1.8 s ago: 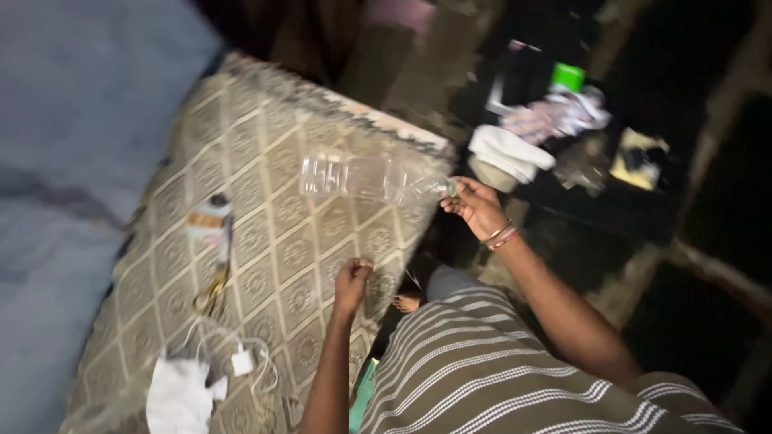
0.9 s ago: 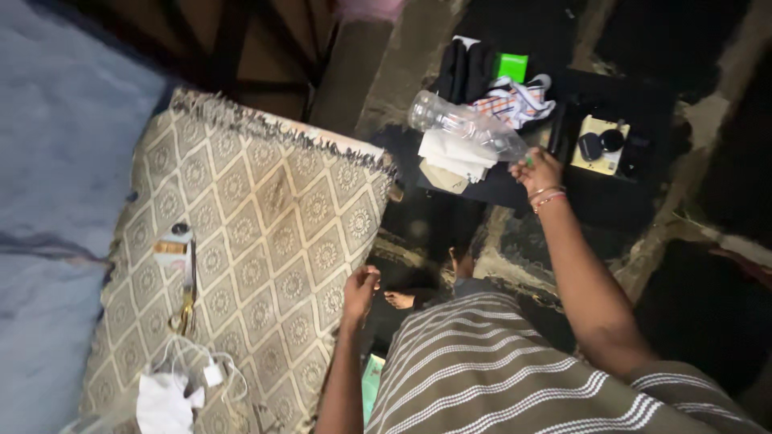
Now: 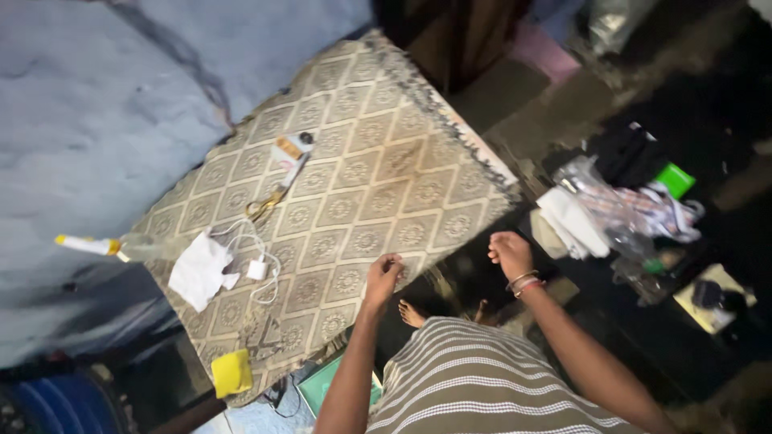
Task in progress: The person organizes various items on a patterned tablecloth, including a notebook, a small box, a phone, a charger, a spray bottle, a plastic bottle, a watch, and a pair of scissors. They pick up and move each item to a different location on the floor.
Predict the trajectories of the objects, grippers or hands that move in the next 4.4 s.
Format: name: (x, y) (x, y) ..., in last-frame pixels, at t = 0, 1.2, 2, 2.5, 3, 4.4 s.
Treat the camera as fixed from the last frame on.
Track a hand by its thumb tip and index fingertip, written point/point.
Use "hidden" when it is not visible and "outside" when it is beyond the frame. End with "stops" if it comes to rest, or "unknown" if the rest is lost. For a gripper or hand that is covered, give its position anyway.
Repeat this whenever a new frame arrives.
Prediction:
key with black head: (306, 139) (306, 139) (294, 142) (318, 202) (327, 242) (537, 270)
left hand: (400, 264)/(401, 259) (325, 293)/(303, 276) (314, 271)/(301, 279) (318, 239)/(320, 237) (323, 239)/(330, 232) (530, 265)/(530, 262)
right hand: (493, 236)/(492, 235) (395, 220)/(408, 205) (314, 156)/(321, 153) (345, 215)/(347, 217) (363, 238)/(363, 242) (530, 280)/(527, 271)

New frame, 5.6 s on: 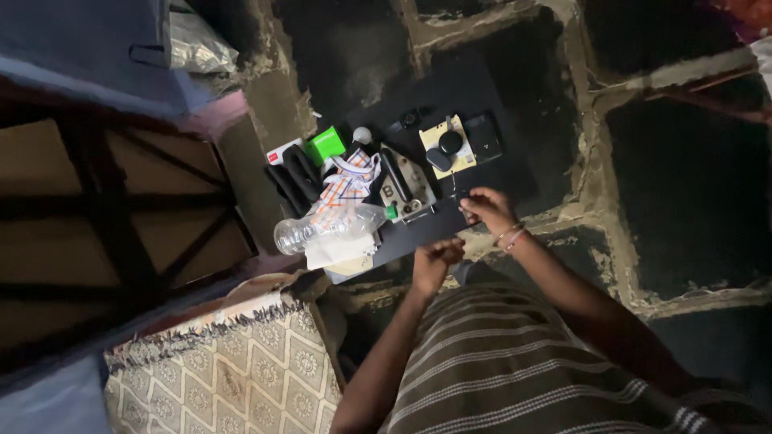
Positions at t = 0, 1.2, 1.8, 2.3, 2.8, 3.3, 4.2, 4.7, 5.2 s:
key with black head: (456, 194) (476, 184) hidden hidden hidden hidden hidden hidden hidden
small flat white and orange box: (167, 419) (167, 419) (167, 419) (167, 419) (167, 419) (167, 419) (169, 369) (198, 343) (252, 411)
left hand: (454, 248)/(461, 248) (426, 263)/(428, 258) (344, 311)/(345, 301) (291, 374)/(290, 365) (305, 388)/(302, 381) (296, 396)/(301, 392) (277, 402)/(282, 396) (287, 398)/(293, 392) (286, 396)/(288, 390)
right hand: (466, 202)/(468, 195) (493, 189)/(492, 185) (354, 288)/(354, 286) (297, 326)/(296, 323) (297, 336)/(298, 332) (254, 352)/(255, 348) (200, 349)/(200, 337) (233, 319)/(233, 306) (287, 380)/(286, 368)

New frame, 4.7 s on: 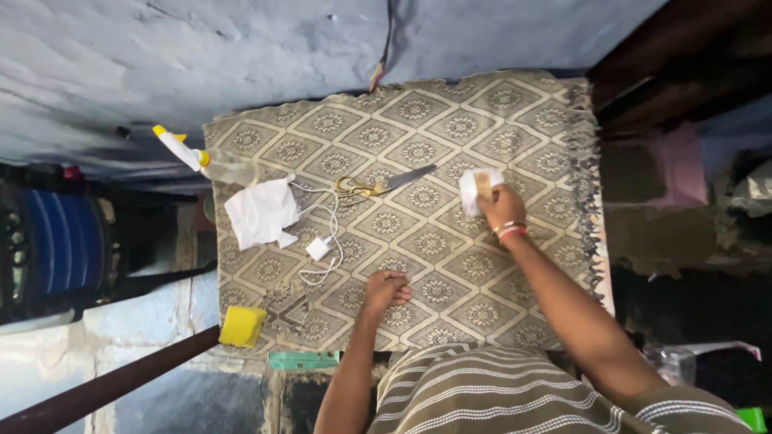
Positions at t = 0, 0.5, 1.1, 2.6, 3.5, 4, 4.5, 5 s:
small flat white and orange box: (481, 188) (429, 282) (462, 321) (623, 386) (644, 398) stops
left hand: (406, 279)/(406, 278) (413, 284)/(415, 280) (446, 306)/(449, 302) (569, 348)/(562, 354) (565, 351)/(562, 353) (578, 374)/(576, 375) (520, 320)/(522, 320) (430, 275)/(433, 275)
right hand: (478, 198)/(491, 195) (432, 284)/(442, 278) (481, 297)/(482, 293) (584, 412)/(579, 404) (577, 404)/(570, 396) (572, 389)/(564, 383) (547, 359)/(540, 354) (499, 320)/(496, 316)

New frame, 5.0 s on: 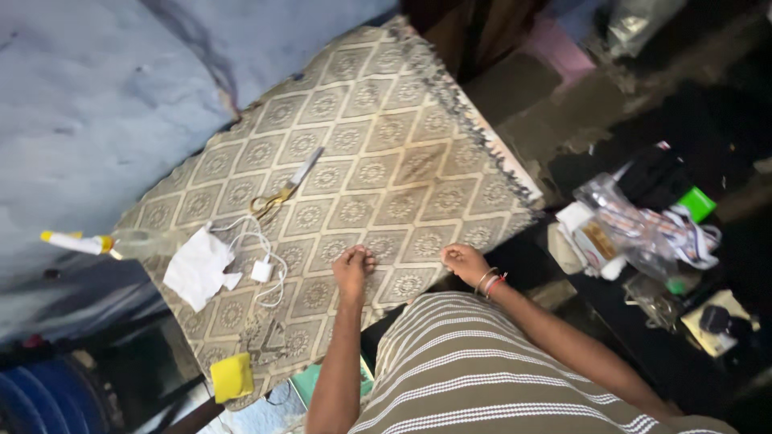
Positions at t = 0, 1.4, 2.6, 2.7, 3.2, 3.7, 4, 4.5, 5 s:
gold-handled scissors: (286, 192) (266, 178) (337, 195) (346, 199) (395, 212) (437, 223) (452, 225) stops
left hand: (362, 250)/(366, 249) (292, 189)/(284, 180) (355, 203)/(351, 192) (363, 209)/(360, 195) (405, 220)/(403, 208) (439, 228)/(437, 216) (449, 231)/(447, 217) (452, 226)/(449, 213) (446, 235)/(434, 224)
right hand: (443, 256)/(440, 255) (402, 239)/(406, 229) (405, 236)/(412, 229) (407, 237)/(413, 230) (428, 260)/(431, 253) (444, 282)/(446, 279) (459, 306)/(465, 300) (468, 317)/(472, 311) (474, 297)/(478, 291)

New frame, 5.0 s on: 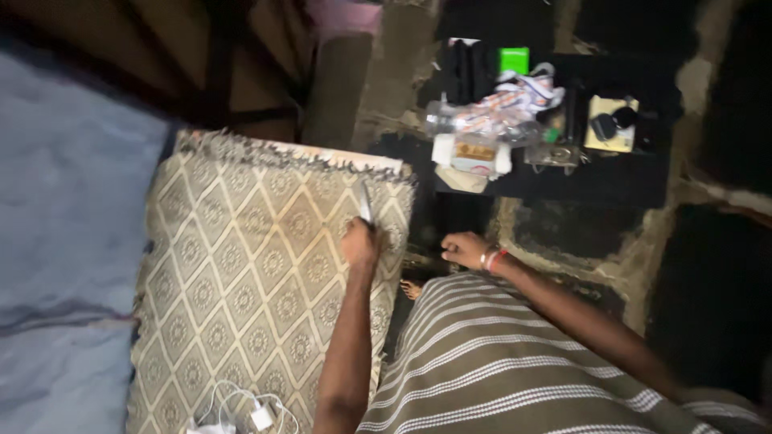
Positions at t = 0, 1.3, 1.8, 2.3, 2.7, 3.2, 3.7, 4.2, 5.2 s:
gold-handled scissors: (365, 227) (524, 149) (571, 156) (571, 151) (563, 161) (560, 165) (565, 164) (568, 167) (651, 183)
left hand: (380, 229)/(364, 228) (519, 145)/(506, 145) (524, 122)/(526, 127) (514, 155)/(515, 153) (514, 169)/(512, 167) (518, 172)/(512, 168) (521, 177)/(509, 170) (522, 183)/(512, 171) (460, 210)/(457, 206)
right hand: (445, 255)/(446, 247) (530, 185)/(525, 190) (592, 175)/(579, 172) (605, 152)/(600, 153) (593, 153)/(590, 153) (586, 162)/(583, 155) (593, 161)/(592, 154) (593, 164)/(597, 154) (507, 183)/(512, 186)

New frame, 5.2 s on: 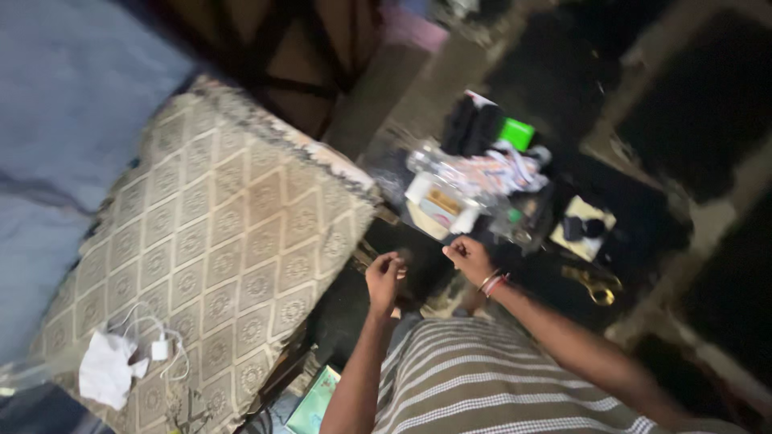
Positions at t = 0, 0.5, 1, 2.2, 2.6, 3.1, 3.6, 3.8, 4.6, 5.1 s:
white charger with cable: (160, 350) (160, 350) (160, 350) (171, 356) (202, 342) (241, 330) (235, 306) (221, 297) (289, 301) (379, 303)
left hand: (397, 259)/(397, 254) (249, 300)/(249, 295) (195, 375)/(194, 370) (132, 368)/(110, 373) (161, 361)/(139, 363) (187, 357)/(189, 345) (152, 339)/(163, 322) (158, 315)/(168, 300) (245, 325)/(231, 304) (366, 337)/(369, 312)
right hand: (447, 249)/(452, 253) (328, 258)/(336, 259) (224, 305)/(230, 302) (223, 300)/(226, 302) (214, 297)/(221, 299) (204, 290)/(207, 289) (203, 290)/(190, 316) (188, 316)/(186, 324) (256, 363)/(254, 320) (398, 325)/(393, 306)

